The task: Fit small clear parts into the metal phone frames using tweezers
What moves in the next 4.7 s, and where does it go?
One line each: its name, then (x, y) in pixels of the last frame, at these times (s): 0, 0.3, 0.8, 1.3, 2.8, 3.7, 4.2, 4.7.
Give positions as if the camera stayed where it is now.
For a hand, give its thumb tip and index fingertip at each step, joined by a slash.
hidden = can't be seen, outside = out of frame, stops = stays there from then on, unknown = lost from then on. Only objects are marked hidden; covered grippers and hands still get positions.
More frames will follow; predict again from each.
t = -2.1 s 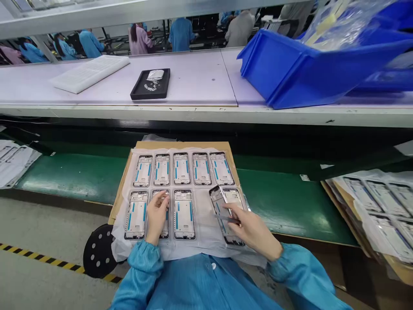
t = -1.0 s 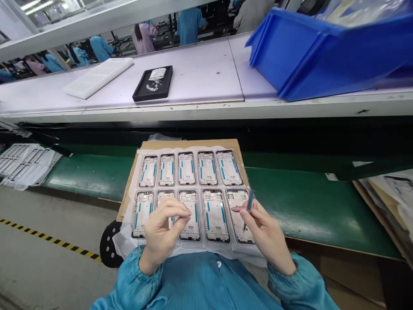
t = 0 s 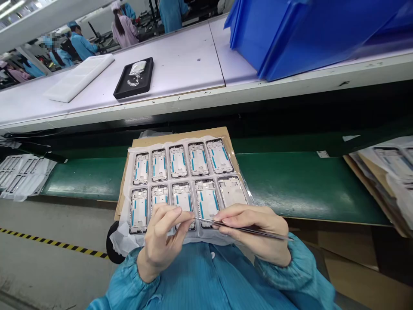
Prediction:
metal tweezers: (241, 229) (242, 220) (221, 179) (221, 181) (256, 192) hidden hidden (205, 198)
small clear part: (195, 217) (198, 214) (201, 180) (201, 181) hidden hidden hidden hidden
left hand: (187, 217)/(185, 208) (189, 215)/(182, 194) (199, 193)/(196, 180) (198, 193)/(198, 182) (198, 194)/(198, 181) (137, 75)/(137, 76) (146, 77)/(143, 76) (133, 64)/(135, 66)
right hand: (219, 228)/(224, 227) (221, 218)/(224, 218) (208, 181)/(210, 184) (208, 181)/(209, 183) (239, 195)/(240, 200) unknown

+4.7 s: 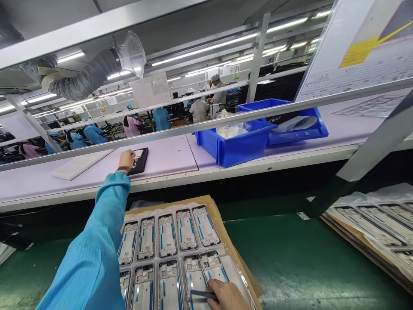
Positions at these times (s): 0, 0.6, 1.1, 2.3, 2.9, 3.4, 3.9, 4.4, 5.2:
metal tweezers: (205, 294) (213, 288) (215, 290) outside outside outside outside (265, 298) (234, 250)
small clear part: hidden (142, 263) (137, 274) (204, 292) (199, 290) (201, 286) (212, 290) (213, 270) (214, 252)
left hand: (136, 155)/(137, 156) (130, 263)/(134, 262) (127, 275)/(130, 272) (205, 288)/(206, 293) (202, 286)/(203, 293) (204, 282)/(203, 288) (201, 277)/(208, 286) (203, 269)/(204, 267) (213, 278)/(212, 257)
right hand: (216, 299)/(208, 296) (213, 291)/(219, 302) (214, 290)/(219, 301) outside outside outside outside/(232, 309) (233, 290)/(235, 288) (221, 252)/(226, 259)

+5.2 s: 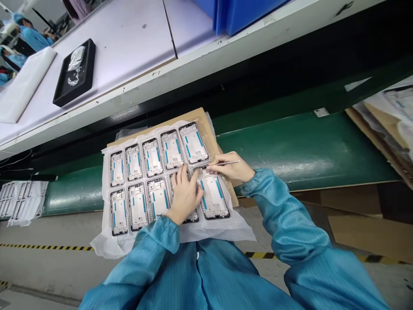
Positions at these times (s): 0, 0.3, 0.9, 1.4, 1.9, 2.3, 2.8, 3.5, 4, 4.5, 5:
metal tweezers: (221, 164) (219, 164) (220, 165) (223, 167) (226, 170) (228, 172) (234, 174) stops
metal phone frame with blue strips: (187, 203) (187, 203) (187, 203) (187, 203) (187, 203) (177, 202) (177, 205) (178, 200) stops
left hand: (197, 186)/(198, 171) (197, 185)/(198, 169) (199, 185)/(198, 167) (202, 189)/(198, 176) (159, 250)/(166, 250) (112, 211)/(110, 210) (110, 207)/(109, 209) (114, 206)/(115, 210) (114, 205)/(114, 210) (114, 205)/(113, 209) (110, 207)/(115, 208)
right hand: (205, 168)/(211, 172) (205, 169)/(211, 173) (205, 168)/(211, 172) (217, 170)/(215, 177) (209, 175)/(201, 166) (221, 172)/(226, 172) (215, 183)/(220, 183) (216, 179)/(220, 179) stops

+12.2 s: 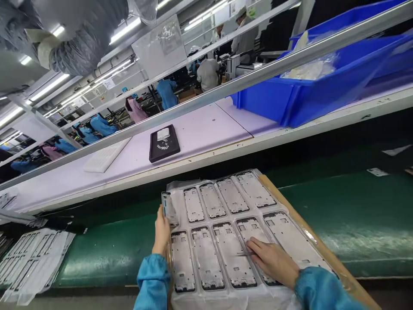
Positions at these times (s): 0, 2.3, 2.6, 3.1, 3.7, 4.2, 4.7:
metal tweezers: (248, 254) (271, 262) (319, 301) outside (245, 298) (191, 252) (183, 197)
metal phone frame with blue strips: (170, 209) (178, 219) stops
small clear part: hidden (174, 161) (186, 253) (199, 284) (187, 264) (159, 240) (171, 202)
left hand: (169, 215)/(163, 205) (175, 161)/(174, 160) (182, 253)/(185, 250) (197, 290)/(196, 281) (184, 265)/(185, 264) (159, 239)/(163, 241) (173, 211)/(169, 204)
right hand: (255, 253)/(247, 254) (276, 266)/(261, 259) (287, 301)/(269, 292) outside (216, 289)/(215, 292) (178, 252)/(176, 251) (176, 200)/(183, 202)

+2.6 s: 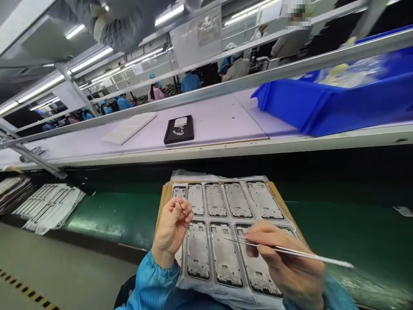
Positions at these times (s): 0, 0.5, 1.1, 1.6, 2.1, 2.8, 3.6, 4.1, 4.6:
metal tweezers: (284, 251) (248, 261) (225, 240) (188, 208) (187, 179) (192, 183) (188, 185) stops
small clear part: (184, 207) (190, 224) (183, 214) (163, 198) (176, 181) (179, 185) stops
left hand: (181, 203)/(183, 206) (189, 225)/(188, 225) (181, 213)/(181, 216) (163, 197)/(165, 201) (176, 190)/(173, 185) (177, 192)/(176, 185) stops
right hand: (258, 249)/(245, 241) (220, 251)/(223, 251) (202, 233)/(202, 233) (177, 209)/(175, 205) (181, 180)/(187, 184) (183, 183)/(188, 186) (181, 185)/(184, 188) stops

